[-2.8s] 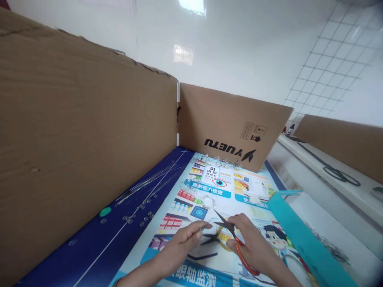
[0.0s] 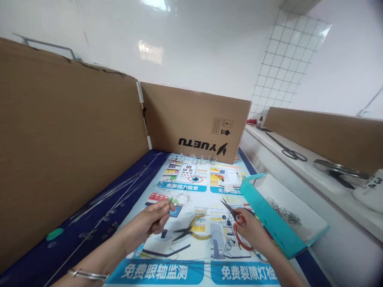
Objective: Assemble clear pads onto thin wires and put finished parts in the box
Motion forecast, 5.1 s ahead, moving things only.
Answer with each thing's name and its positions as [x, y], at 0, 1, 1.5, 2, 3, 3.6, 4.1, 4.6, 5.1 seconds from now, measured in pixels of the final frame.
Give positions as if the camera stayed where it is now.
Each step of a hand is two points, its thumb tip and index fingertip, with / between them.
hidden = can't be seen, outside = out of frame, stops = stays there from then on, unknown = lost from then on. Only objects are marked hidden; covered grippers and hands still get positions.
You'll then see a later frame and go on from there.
red-handled scissors: [236, 217] [203, 189] stops
bunch of thin metal wires: [172, 203] [163, 209] [166, 222] [170, 223] [170, 225] [172, 224] [172, 223] [171, 222] [172, 220]
left hand: [171, 205]/[174, 210] [161, 210]/[165, 215] [167, 228]/[174, 210] [167, 231]/[172, 233] [169, 228]/[168, 242] [170, 226]/[169, 240] unknown
right hand: [239, 224]/[235, 212] [193, 199]/[192, 199] [166, 222]/[165, 231] [173, 219]/[174, 231] [171, 219]/[172, 225] [173, 222]/[177, 231] unknown

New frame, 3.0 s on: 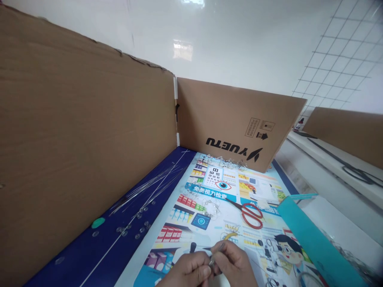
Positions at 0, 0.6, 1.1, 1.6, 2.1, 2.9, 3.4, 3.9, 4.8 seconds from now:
bunch of thin metal wires: [212, 259] [212, 254] [211, 253] [211, 252] [211, 248] [212, 250] [210, 248] [209, 249] [212, 253]

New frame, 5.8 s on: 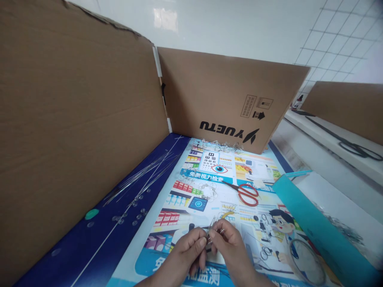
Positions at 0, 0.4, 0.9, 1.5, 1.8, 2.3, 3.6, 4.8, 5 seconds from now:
left hand: [208, 236]/[208, 250] [207, 235]/[207, 249] [208, 238]/[209, 252] [207, 234]/[207, 248] [205, 232]/[205, 245] [204, 230]/[203, 242] [209, 238]/[207, 250] [207, 235]/[206, 244] [207, 236]/[206, 246]
right hand: [211, 230]/[214, 238] [212, 230]/[213, 238] [213, 230]/[214, 233] [212, 230]/[214, 237] [211, 233]/[214, 231] [209, 237]/[213, 228] [215, 226]/[216, 231] [216, 229]/[218, 231] [214, 229]/[215, 228]

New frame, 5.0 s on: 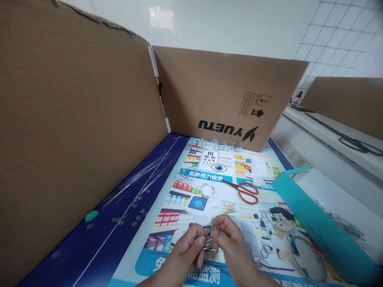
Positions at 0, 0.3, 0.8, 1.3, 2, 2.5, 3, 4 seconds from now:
left hand: [206, 236]/[205, 245] [206, 236]/[203, 243] [206, 234]/[203, 244] [206, 234]/[203, 244] [206, 236]/[203, 246] [206, 236]/[204, 247] [207, 239]/[205, 248] [212, 244]/[205, 251]
right hand: [213, 228]/[214, 227] [213, 230]/[213, 230] [213, 229]/[213, 231] [212, 229]/[213, 233] [211, 231]/[214, 233] [211, 229]/[214, 234] stops

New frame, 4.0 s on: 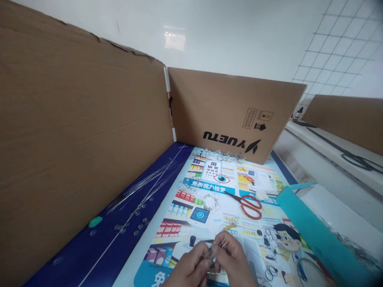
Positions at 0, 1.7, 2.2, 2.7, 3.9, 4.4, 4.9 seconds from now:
bunch of thin metal wires: [213, 257] hidden hidden [210, 255] [201, 254] [205, 252] [206, 251]

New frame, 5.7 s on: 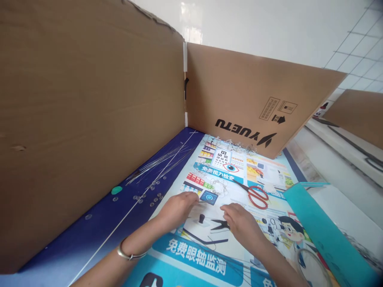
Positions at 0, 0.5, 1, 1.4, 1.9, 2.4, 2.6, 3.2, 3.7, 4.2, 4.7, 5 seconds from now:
yellow-handled pliers: [226, 225] [231, 225] [241, 216] [254, 197] [261, 188] [265, 188] stops
bunch of thin metal wires: [202, 203] [207, 209] [210, 209] [217, 220] [215, 213] stops
single small wire piece: hidden hidden hidden hidden hidden hidden hidden hidden hidden [281, 252] [302, 251] [310, 269]
left hand: [196, 201]/[198, 204] [201, 207]/[202, 212] [204, 209]/[204, 215] [209, 219]/[216, 215] [209, 213]/[212, 217] [210, 212]/[212, 216] [210, 214]/[212, 215] [212, 217]/[214, 215] [211, 217]/[212, 216] [210, 218]/[214, 213] [211, 217]/[215, 212] [210, 218]/[212, 213]
right hand: [229, 214]/[222, 210] [238, 239]/[235, 232] [249, 229]/[247, 229] [261, 210]/[260, 211] [266, 196]/[266, 197] [246, 203]/[244, 195] [234, 213]/[233, 210] [283, 240]/[275, 238] [284, 261]/[278, 254] [285, 259]/[282, 259] [304, 249]/[299, 253] [312, 267]/[312, 269]

